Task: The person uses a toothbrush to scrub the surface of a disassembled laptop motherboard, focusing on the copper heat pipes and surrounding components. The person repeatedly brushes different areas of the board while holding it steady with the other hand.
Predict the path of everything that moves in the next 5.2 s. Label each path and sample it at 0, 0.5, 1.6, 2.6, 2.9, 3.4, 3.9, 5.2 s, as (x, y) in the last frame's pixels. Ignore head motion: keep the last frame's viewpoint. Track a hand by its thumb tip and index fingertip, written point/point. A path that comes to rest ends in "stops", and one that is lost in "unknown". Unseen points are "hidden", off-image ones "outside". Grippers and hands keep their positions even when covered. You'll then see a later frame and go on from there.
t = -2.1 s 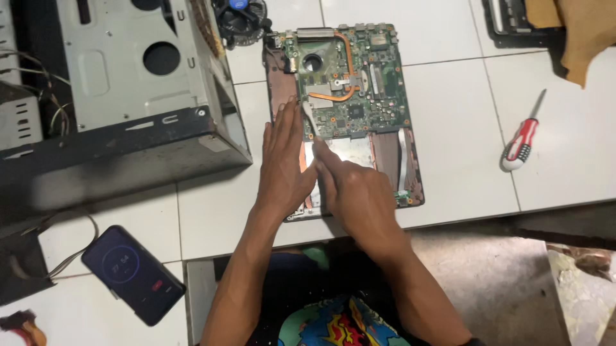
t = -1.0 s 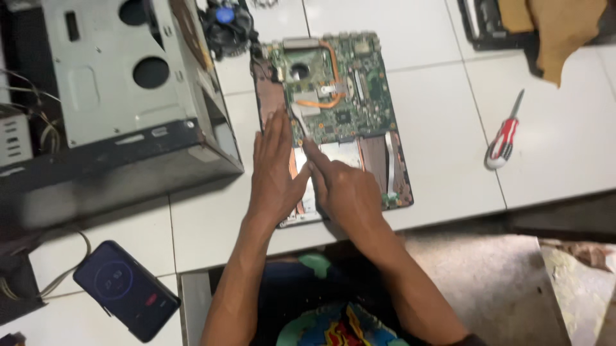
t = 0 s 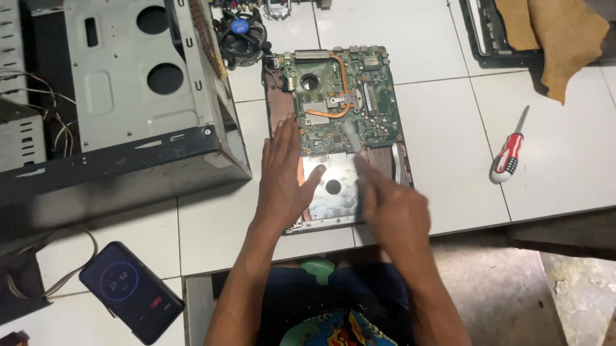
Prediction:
white and purple toothbrush: (358, 151) (379, 154) (403, 183) (424, 205) (423, 202) (416, 194) (416, 191) (398, 183)
open laptop base with motherboard: (338, 136) (338, 137) (390, 162) (382, 152) (381, 154) (381, 152) (381, 151) (377, 148)
left hand: (324, 169)/(298, 125) (324, 169)/(298, 125) (339, 184)/(328, 152) (338, 196)/(309, 148) (336, 198)/(309, 149) (336, 196)/(310, 149) (334, 196)/(309, 150) (309, 191)/(307, 148)
right hand: (365, 184)/(359, 169) (385, 187)/(381, 166) (409, 211)/(410, 194) (453, 240)/(434, 208) (466, 237)/(434, 207) (458, 216)/(429, 191) (449, 204)/(428, 186) (422, 204)/(407, 191)

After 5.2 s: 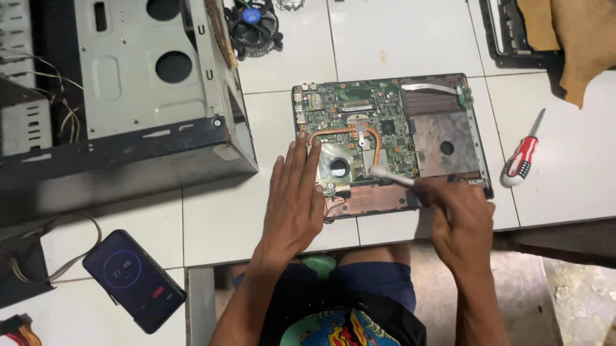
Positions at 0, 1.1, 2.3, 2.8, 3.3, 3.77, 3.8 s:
white and purple toothbrush: (409, 182) (378, 158) (416, 161) (410, 140) (418, 126) (394, 120) (394, 124)
right hand: (433, 204)/(418, 190) (401, 185)/(384, 160) (443, 191)/(424, 164) (434, 165)/(417, 146) (441, 153)/(428, 134) (395, 153)/(395, 131) (392, 156)/(392, 134)

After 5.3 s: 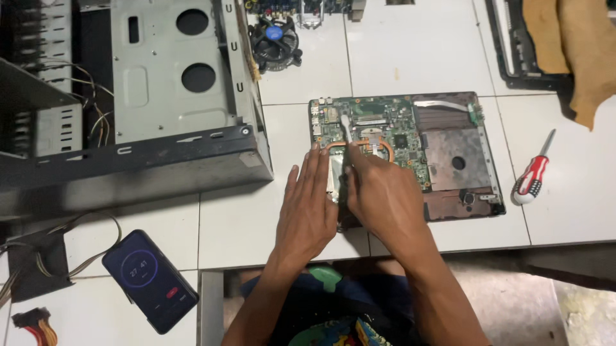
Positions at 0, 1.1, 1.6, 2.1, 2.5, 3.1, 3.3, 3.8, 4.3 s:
white and purple toothbrush: (349, 140) (331, 119) (326, 150) (354, 130) (363, 129) (350, 111) (367, 108) (440, 174) (454, 204)
right hand: (352, 172)/(348, 150) (331, 152)/(332, 130) (334, 187)/(327, 165) (385, 130)/(359, 129) (384, 130)/(374, 126) (355, 103)/(353, 106) (376, 108)/(373, 105) (468, 182)/(454, 175) (477, 216)/(468, 202)

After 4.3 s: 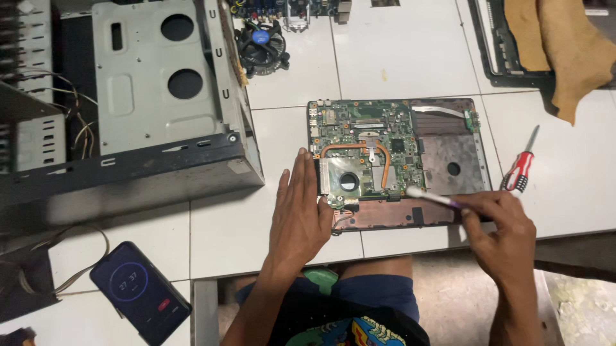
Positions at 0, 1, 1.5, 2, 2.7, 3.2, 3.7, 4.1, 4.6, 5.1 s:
white and purple toothbrush: (445, 201) (435, 201) (446, 192) (425, 185) (405, 176) (431, 174) (378, 221) (463, 196) (407, 202) (352, 169)
open laptop base with motherboard: (399, 163) (398, 161) (399, 161) (400, 162) (403, 161) (400, 160) (403, 161) (395, 147) (381, 125) (359, 114)
left hand: (321, 201)/(309, 157) (323, 200)/(310, 155) (323, 200)/(310, 155) (323, 200)/(311, 155) (325, 200)/(312, 154) (322, 200)/(311, 155) (323, 203)/(328, 161) (390, 239)/(373, 212) (366, 214)/(344, 161) (346, 199)/(323, 148)
right hand: (467, 212)/(458, 198) (457, 207)/(451, 199) (469, 202)/(459, 191) (450, 194)/(434, 184) (424, 181)/(415, 174) (460, 188)/(447, 173) (373, 244)/(383, 206) (478, 194)/(484, 169) (420, 236)/(417, 207) (358, 209)/(354, 178)

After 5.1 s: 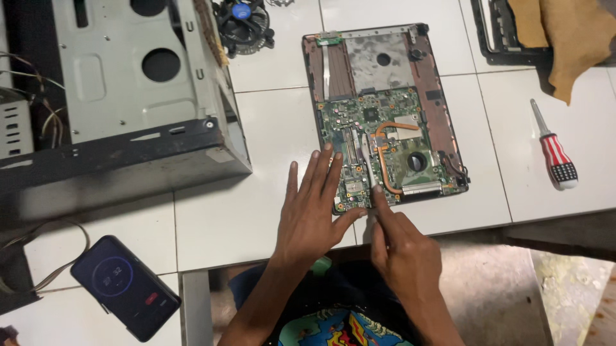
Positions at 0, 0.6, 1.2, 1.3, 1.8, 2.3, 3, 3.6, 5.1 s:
white and purple toothbrush: (372, 179) (371, 171) (392, 217) (401, 218) (389, 178) (408, 188) (403, 201) (415, 210) (417, 211)
open laptop base with motherboard: (382, 116) (383, 114) (375, 120) (370, 120) (375, 123) (391, 114) stops
left hand: (366, 211)/(341, 155) (365, 208)/(339, 153) (364, 208)/(337, 154) (357, 209)/(333, 153) (355, 212)/(334, 156) (358, 212)/(338, 155) (355, 213)/(336, 157) stops
right hand: (379, 222)/(376, 190) (378, 214)/(371, 179) (404, 262)/(398, 224) (414, 262)/(408, 225) (437, 207)/(399, 183) (451, 210)/(420, 190) (441, 229)/(410, 205) (455, 237)/(428, 212) (449, 223)/(427, 211)

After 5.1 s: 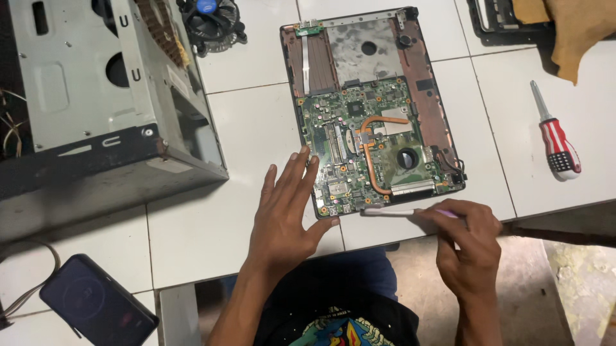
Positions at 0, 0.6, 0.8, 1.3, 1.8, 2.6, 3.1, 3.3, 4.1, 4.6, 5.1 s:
white and purple toothbrush: (410, 212) (450, 213) (473, 211) (477, 207) (459, 215) (392, 213) (376, 197) (369, 217) (388, 195) (371, 184) (353, 214)
right hand: (446, 225)/(421, 213) (479, 227)/(461, 213) (492, 221)/(490, 210) (499, 223)/(489, 210) (478, 237)/(472, 213) (400, 248)/(396, 219) (386, 228)/(379, 203) (375, 253)/(373, 220) (432, 235)/(402, 197) (411, 213)/(380, 187) (397, 239)/(363, 215)

